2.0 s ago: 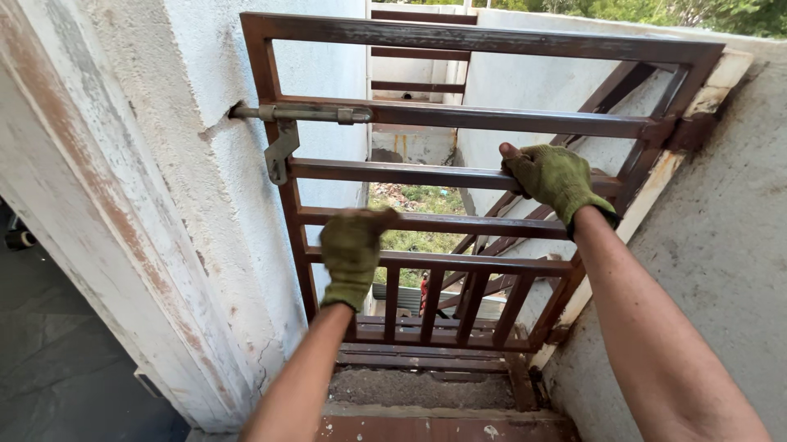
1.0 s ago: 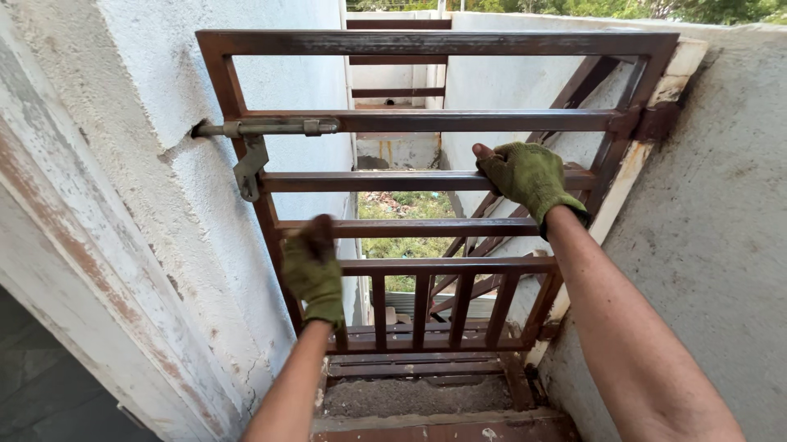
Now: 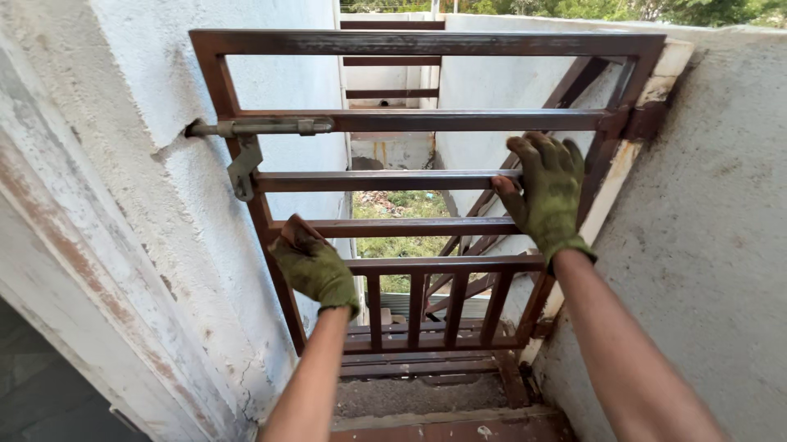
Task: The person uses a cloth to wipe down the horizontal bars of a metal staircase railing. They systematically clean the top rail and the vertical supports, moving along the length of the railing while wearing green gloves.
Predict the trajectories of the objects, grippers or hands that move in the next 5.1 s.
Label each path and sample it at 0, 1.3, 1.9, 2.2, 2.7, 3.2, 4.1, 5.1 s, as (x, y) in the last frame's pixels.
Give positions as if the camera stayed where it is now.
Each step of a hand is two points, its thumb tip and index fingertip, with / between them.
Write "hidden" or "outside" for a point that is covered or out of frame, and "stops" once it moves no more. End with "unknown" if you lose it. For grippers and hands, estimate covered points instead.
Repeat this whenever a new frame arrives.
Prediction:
small reddish-brown cloth: (296, 235) (392, 236) (455, 233) (418, 233) (384, 238) (443, 235) (455, 236) (423, 237)
left hand: (297, 235)/(299, 236) (407, 241)/(391, 238) (470, 242)/(452, 230) (431, 231)/(412, 227) (397, 241)/(377, 228) (455, 237)/(431, 225) (472, 242)/(452, 230) (440, 237)/(417, 231)
right hand: (490, 173)/(511, 140) (450, 279)/(464, 263) (450, 280)/(464, 261) (449, 279)/(461, 265) (444, 278)/(459, 266) (452, 279)/(464, 270) (454, 300)/(473, 236) (465, 305)/(479, 242)

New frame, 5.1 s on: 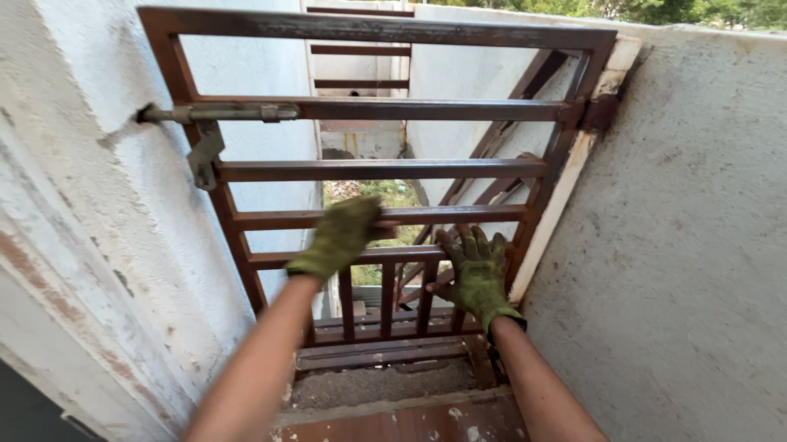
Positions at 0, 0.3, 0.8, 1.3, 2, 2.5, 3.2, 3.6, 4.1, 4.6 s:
small reddish-brown cloth: (382, 227) (354, 223) (427, 229) (333, 232) (438, 225) (342, 226) (414, 225) (453, 225) (392, 225) (472, 224)
left hand: (399, 226)/(377, 221) (365, 226)/(342, 226) (435, 225)/(417, 223) (340, 231)/(326, 220) (447, 225)/(431, 216) (353, 226)/(339, 212) (431, 223)/(408, 219) (465, 220)/(452, 210) (398, 223)/(401, 196) (474, 219)/(469, 203)

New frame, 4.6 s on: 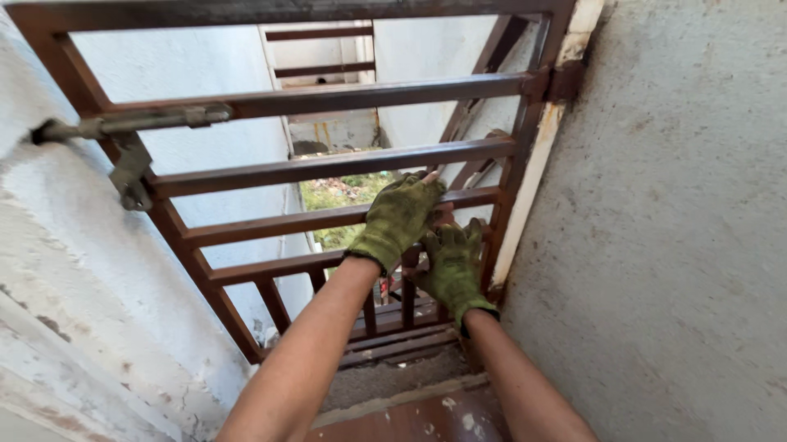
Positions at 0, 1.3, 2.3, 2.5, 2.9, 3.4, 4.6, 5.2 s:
small reddish-brown cloth: (440, 215) (411, 218) (458, 212) (504, 203) (388, 221) (497, 198) (479, 202) (310, 230)
left hand: (442, 210)/(436, 193) (420, 211)/(401, 205) (472, 211)/(456, 203) (491, 193)/(498, 177) (404, 220)/(379, 216) (486, 188)/(489, 179) (488, 208)/(470, 198) (298, 218)/(306, 208)
right hand: (404, 276)/(419, 234) (407, 274)/(426, 231) (414, 278)/(430, 236) (417, 281)/(431, 240) (404, 275)/(416, 229) (412, 269)/(430, 229) (413, 276)/(432, 238) (457, 285)/(472, 240)

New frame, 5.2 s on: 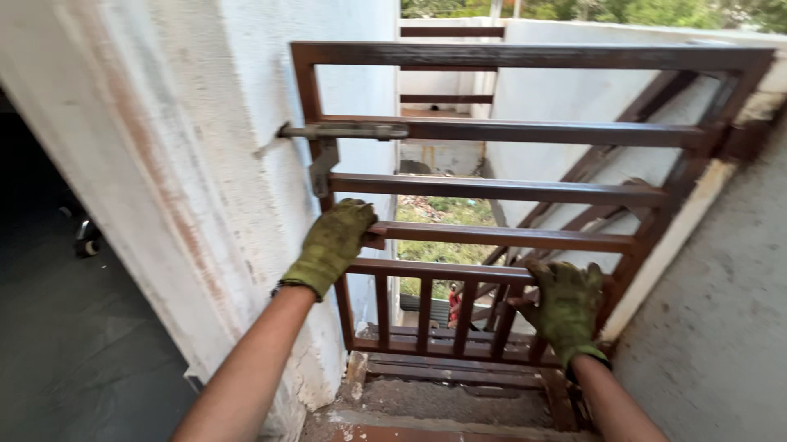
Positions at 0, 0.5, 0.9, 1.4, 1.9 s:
small reddish-brown cloth: (374, 236) (372, 234) (517, 224) (486, 236) (385, 242)
left hand: (365, 223)/(372, 215) (382, 235)/(367, 225) (511, 219)/(513, 208) (500, 236)/(484, 226) (377, 229)/(377, 231)
right hand: (509, 305)/(529, 261) (447, 283)/(458, 240) (432, 284)/(447, 243) (477, 292)/(493, 253) (475, 295)/(496, 252)

